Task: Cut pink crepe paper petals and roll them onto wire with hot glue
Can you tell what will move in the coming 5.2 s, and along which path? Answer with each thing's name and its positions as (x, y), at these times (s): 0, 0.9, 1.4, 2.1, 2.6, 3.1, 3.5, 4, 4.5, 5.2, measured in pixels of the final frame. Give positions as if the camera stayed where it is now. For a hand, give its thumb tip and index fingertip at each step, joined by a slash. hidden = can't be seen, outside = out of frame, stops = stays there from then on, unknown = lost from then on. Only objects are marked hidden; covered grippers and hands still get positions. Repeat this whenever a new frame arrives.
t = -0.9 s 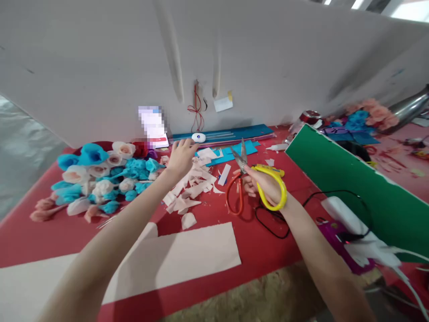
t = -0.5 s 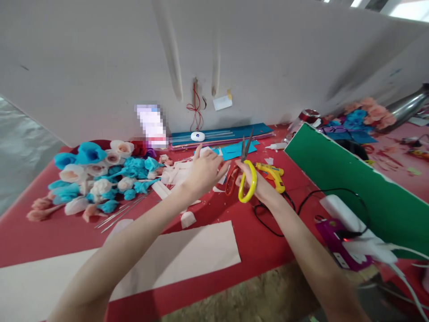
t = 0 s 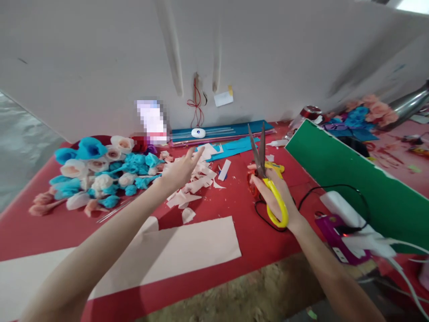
scissors with yellow and red handles: (263, 180) (247, 203) (238, 214) (238, 214) (238, 214) (238, 214) (238, 214) (238, 214) (238, 214) (259, 203)
small pink paper petal: (188, 215) (188, 215) (188, 215) (189, 212) (192, 212) (186, 215) (178, 218) (176, 221) (174, 219) (171, 217)
left hand: (193, 166)/(200, 154) (135, 232)/(140, 236) (167, 213)/(172, 211) (174, 226)/(185, 215) (176, 232)/(184, 218) (166, 233)/(171, 232) (160, 235)/(159, 240) (164, 239)/(178, 232) (194, 227)/(202, 220) (201, 227)/(211, 219)

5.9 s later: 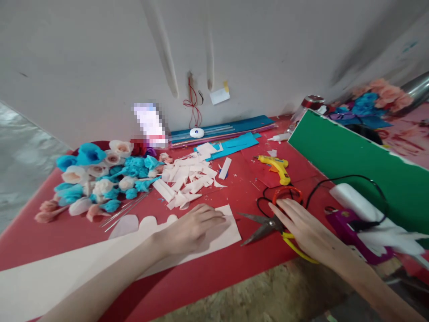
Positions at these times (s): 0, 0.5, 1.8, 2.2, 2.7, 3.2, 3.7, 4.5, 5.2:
scissors with yellow and red handles: (278, 224) (265, 231) (260, 237) (254, 237) (256, 243) (244, 244) (240, 246) (232, 245) (229, 249)
right hand: (287, 228)/(271, 208) (278, 230)/(253, 216) (268, 231)/(257, 223) (260, 238)/(250, 223) (267, 240)/(255, 232) (253, 238)/(244, 230) (250, 238)/(244, 237) (247, 241)/(235, 232) (240, 243)/(232, 241)

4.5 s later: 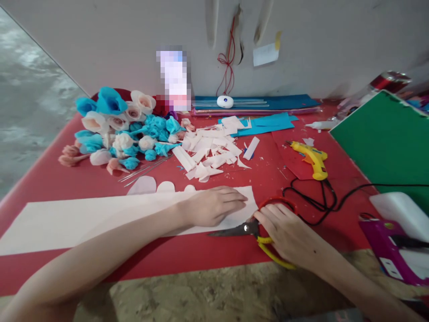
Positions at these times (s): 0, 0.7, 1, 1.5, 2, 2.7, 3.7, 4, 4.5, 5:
scissors with yellow and red handles: (256, 229) (253, 234) (252, 232) (238, 232) (239, 236) (267, 224) (258, 227) (256, 228) (242, 227) (245, 233)
long pink crepe paper strip: (139, 211) (139, 211) (139, 211) (139, 210) (136, 212) (164, 214) stops
left hand: (232, 211)/(248, 208) (230, 209)/(247, 206) (229, 210)/(248, 207) (230, 211)/(244, 208) (231, 206)/(248, 204) (200, 215)/(219, 211) stops
right hand: (268, 228)/(256, 217) (263, 229)/(252, 224) (269, 235)/(252, 220) (252, 228)/(241, 222) (244, 235)/(232, 222) (281, 218)/(257, 208) (268, 220)/(258, 218) (271, 228)/(256, 214) (255, 221)/(244, 214) (260, 229)/(247, 219)

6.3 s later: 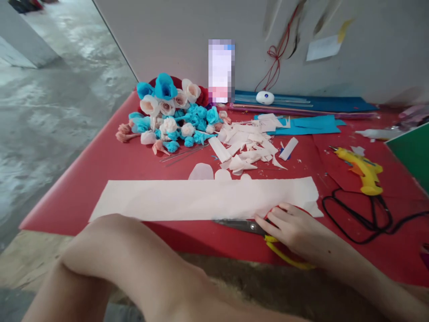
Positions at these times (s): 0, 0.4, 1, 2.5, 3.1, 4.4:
scissors with yellow and red handles: (261, 228) (273, 228) (270, 228) (247, 230) (246, 233) (220, 229)
right hand: (274, 224)/(256, 217) (285, 226)/(266, 217) (289, 227)/(265, 208) (257, 224)/(249, 218) (264, 234)/(247, 223) (231, 224)/(225, 218)

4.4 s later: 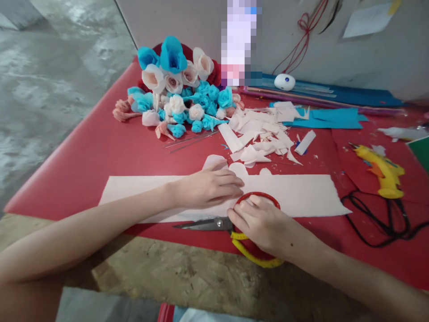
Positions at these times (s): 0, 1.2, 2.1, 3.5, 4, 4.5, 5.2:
scissors with yellow and red handles: (229, 224) (228, 229) (256, 230) (252, 225) (249, 229) (235, 225) (221, 224)
long pink crepe paper strip: (221, 199) (223, 202) (302, 207) (260, 198) (264, 197) (267, 196) (270, 196)
left hand: (232, 199)/(242, 197) (328, 186)/(322, 179) (424, 213)/(420, 212) (234, 195)/(247, 199) (234, 193)/(250, 199) (236, 196)/(251, 196) (239, 197)/(252, 196)
right hand: (242, 220)/(234, 213) (239, 225)/(231, 218) (267, 228)/(256, 216) (263, 219)/(246, 204) (270, 233)/(247, 208) (248, 221)/(233, 206) (235, 224)/(224, 205)

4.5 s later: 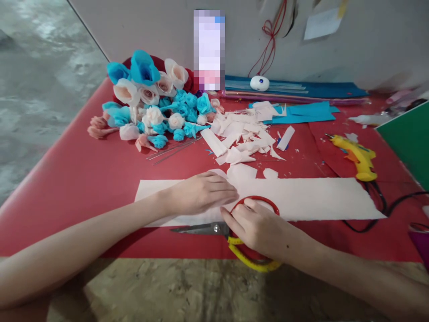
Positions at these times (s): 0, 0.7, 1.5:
scissors with yellow and red handles: (226, 230) (211, 231) (199, 234)
left hand: (224, 200)/(238, 198) (226, 200)/(239, 197) (224, 196)/(241, 190)
right hand: (237, 223)/(222, 211) (225, 229)/(213, 210) (214, 232)/(210, 221)

